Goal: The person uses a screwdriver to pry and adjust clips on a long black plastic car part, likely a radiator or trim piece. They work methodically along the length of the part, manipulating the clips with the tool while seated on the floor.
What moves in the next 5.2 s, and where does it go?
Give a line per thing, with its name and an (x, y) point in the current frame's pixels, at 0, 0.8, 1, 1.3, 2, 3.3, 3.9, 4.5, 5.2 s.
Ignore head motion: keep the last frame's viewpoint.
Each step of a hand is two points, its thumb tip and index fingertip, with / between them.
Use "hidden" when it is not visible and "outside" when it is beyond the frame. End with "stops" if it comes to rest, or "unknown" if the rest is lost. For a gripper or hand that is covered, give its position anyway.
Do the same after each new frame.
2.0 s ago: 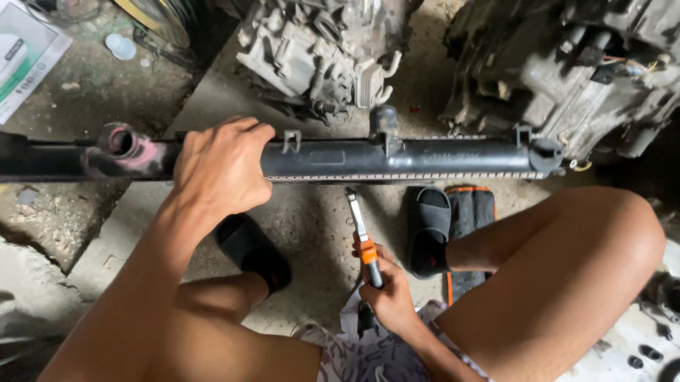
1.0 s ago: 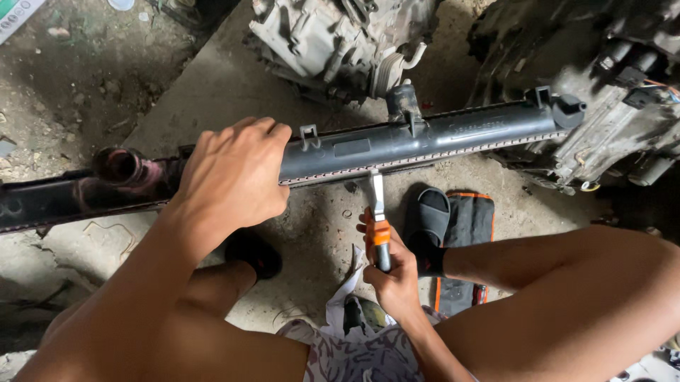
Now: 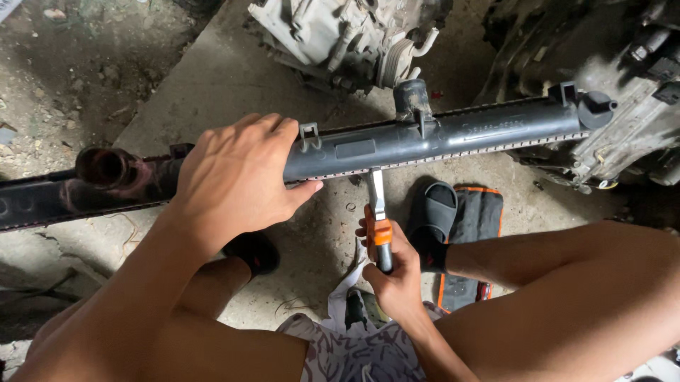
orange and black handled pliers: (381, 228) (381, 229) (386, 229) (391, 229) (394, 227) (395, 230) (404, 229) (401, 228) (407, 237)
right hand: (367, 271)/(367, 245) (363, 270)/(358, 230) (368, 284)/(363, 245) (376, 278)/(370, 226) (380, 275)/(375, 222) (378, 277)/(374, 239) (390, 281)/(385, 223) (385, 270)/(377, 223) (397, 289)/(391, 249)

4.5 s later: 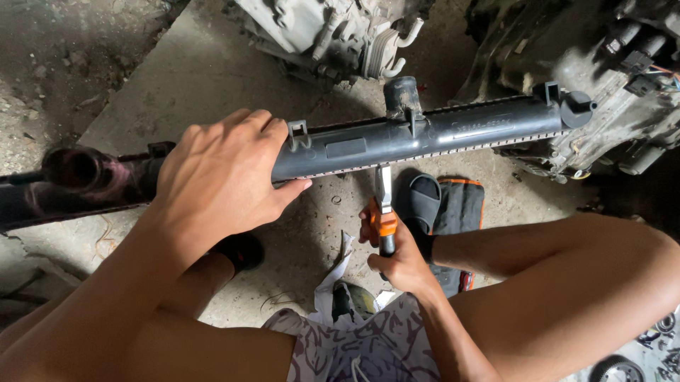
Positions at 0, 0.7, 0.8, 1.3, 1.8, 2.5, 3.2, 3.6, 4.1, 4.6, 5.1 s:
orange and black handled pliers: (386, 222) (392, 230) (394, 231) (381, 238) (366, 228) (363, 224) (374, 235) (359, 235) (362, 232) (389, 239) (405, 222)
right hand: (371, 263)/(362, 217) (382, 281)/(376, 242) (383, 279)/(374, 238) (369, 287)/(362, 228) (353, 270)/(348, 217) (348, 255)/(342, 213) (361, 286)/(354, 241) (358, 282)/(346, 251) (350, 279)/(343, 252) (365, 257)/(371, 234) (380, 250)/(387, 233)

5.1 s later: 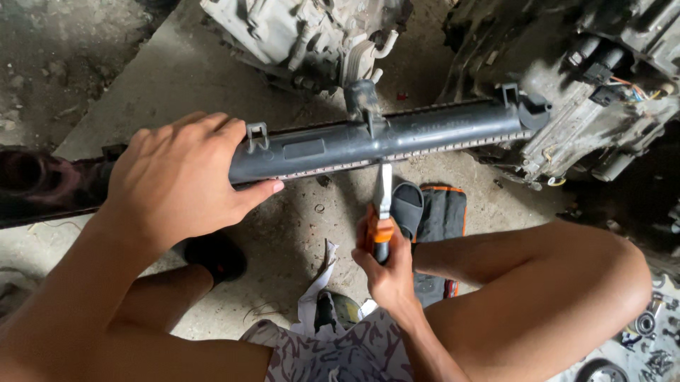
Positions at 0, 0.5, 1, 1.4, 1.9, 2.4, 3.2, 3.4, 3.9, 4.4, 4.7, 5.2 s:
black car radiator: (251, 161) (246, 163) (241, 164) (234, 163) (249, 154) (242, 159) (252, 160) stops
orange and black handled pliers: (382, 226) (380, 227) (401, 218) (399, 212) (378, 214) (326, 233) (335, 229) (335, 231) (334, 232) (331, 235) stops
left hand: (271, 186)/(232, 142) (266, 188)/(224, 151) (265, 186)/(221, 150) (256, 186)/(215, 152) (270, 182)/(234, 135) (272, 183)/(256, 87) (303, 181)/(291, 124) (301, 179)/(289, 123) (300, 179)/(291, 124) (308, 238)/(272, 207) (334, 269)/(303, 227) (339, 259)/(325, 231)
right hand: (358, 255)/(365, 238) (358, 250)/(363, 229) (372, 244)/(375, 216) (374, 242)/(379, 216) (355, 248)/(360, 220) (325, 274)/(324, 260) (317, 271)/(318, 236) (314, 267)/(317, 248) (314, 259)/(314, 239) (312, 272)/(322, 235) (312, 282)/(322, 231) (306, 297)/(311, 242)

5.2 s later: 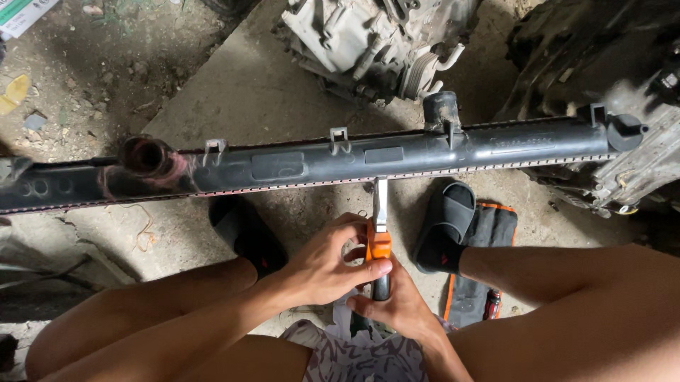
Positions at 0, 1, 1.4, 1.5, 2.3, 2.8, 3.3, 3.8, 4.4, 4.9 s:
black car radiator: (327, 163) (336, 175) (336, 179) (336, 179) (338, 178) (339, 174) stops
orange and black handled pliers: (379, 243) (386, 255) (386, 258) (385, 258) (390, 261) (392, 258) (387, 248) (385, 246) (377, 249) (378, 248)
left hand: (394, 269)/(378, 239) (347, 199)/(327, 138) (347, 202)/(325, 140) (347, 201)/(327, 137) (350, 198)/(321, 148) (350, 199)/(328, 133) (349, 198)/(326, 141) (360, 199)/(330, 127) stops
right hand: (352, 302)/(360, 248) (367, 305)/(363, 250) (364, 301)/(361, 251) (365, 299)/(362, 248) (376, 319)/(374, 272) (377, 322)/(372, 266) (372, 299)/(366, 246) (367, 296)/(365, 234) (362, 302)/(362, 235) (363, 294)/(363, 234)

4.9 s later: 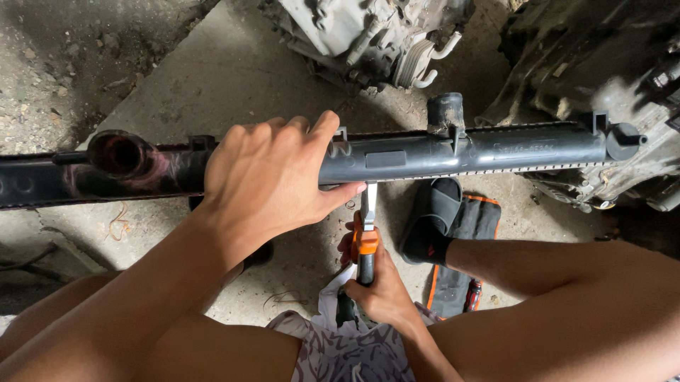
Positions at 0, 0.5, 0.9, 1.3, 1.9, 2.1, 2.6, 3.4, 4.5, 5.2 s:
left hand: (354, 194)/(325, 113) (353, 194)/(325, 114) (354, 190)/(322, 116) (355, 188)/(324, 114) (351, 189)/(325, 115) (346, 190)/(323, 118) (348, 190)/(325, 120) (344, 191)/(322, 128) (342, 195)/(329, 130) (339, 199)/(331, 123)
right hand: (350, 286)/(352, 225) (347, 285)/(345, 226) (350, 290)/(349, 244) (361, 312)/(355, 259) (346, 285)/(350, 224) (347, 285)/(351, 226) (345, 284)/(350, 227) (343, 288)/(342, 242) (340, 289)/(342, 233) (343, 292)/(348, 229)

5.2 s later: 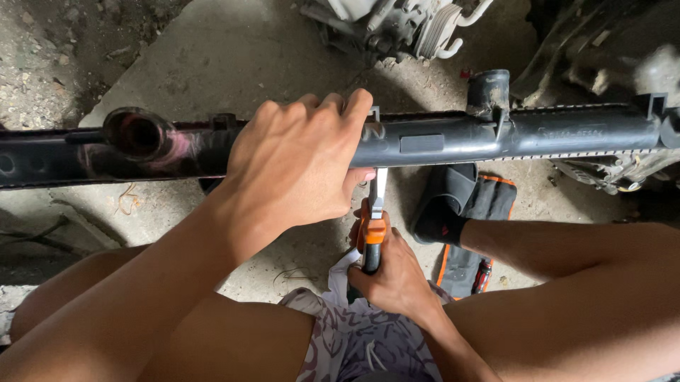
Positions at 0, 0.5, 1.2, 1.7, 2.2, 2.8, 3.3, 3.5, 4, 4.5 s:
black car radiator: (361, 144) (361, 143) (363, 144) (361, 145) (360, 145) (361, 145) (355, 137) (351, 131) (354, 130) (357, 133)
orange and black handled pliers: (374, 228) (373, 224) (382, 239) (381, 233) (384, 234) (384, 237) (376, 229) (357, 228) (371, 222) (377, 218)
left hand: (358, 177)/(351, 95) (356, 175)/(347, 99) (354, 171)/(338, 113) (360, 174)/(353, 90) (358, 174)/(347, 98) (355, 170)/(336, 110) (359, 171)/(344, 92) (352, 166)/(338, 94) (343, 166)/(335, 96) (318, 160)/(325, 103)
right hand: (356, 271)/(363, 208) (352, 265)/(353, 216) (366, 303)/(364, 248) (363, 285)/(370, 214) (364, 291)/(363, 221) (363, 299)/(360, 249) (362, 275)/(358, 217) (359, 285)/(340, 240) (365, 272)/(353, 216) (365, 257)/(363, 199)

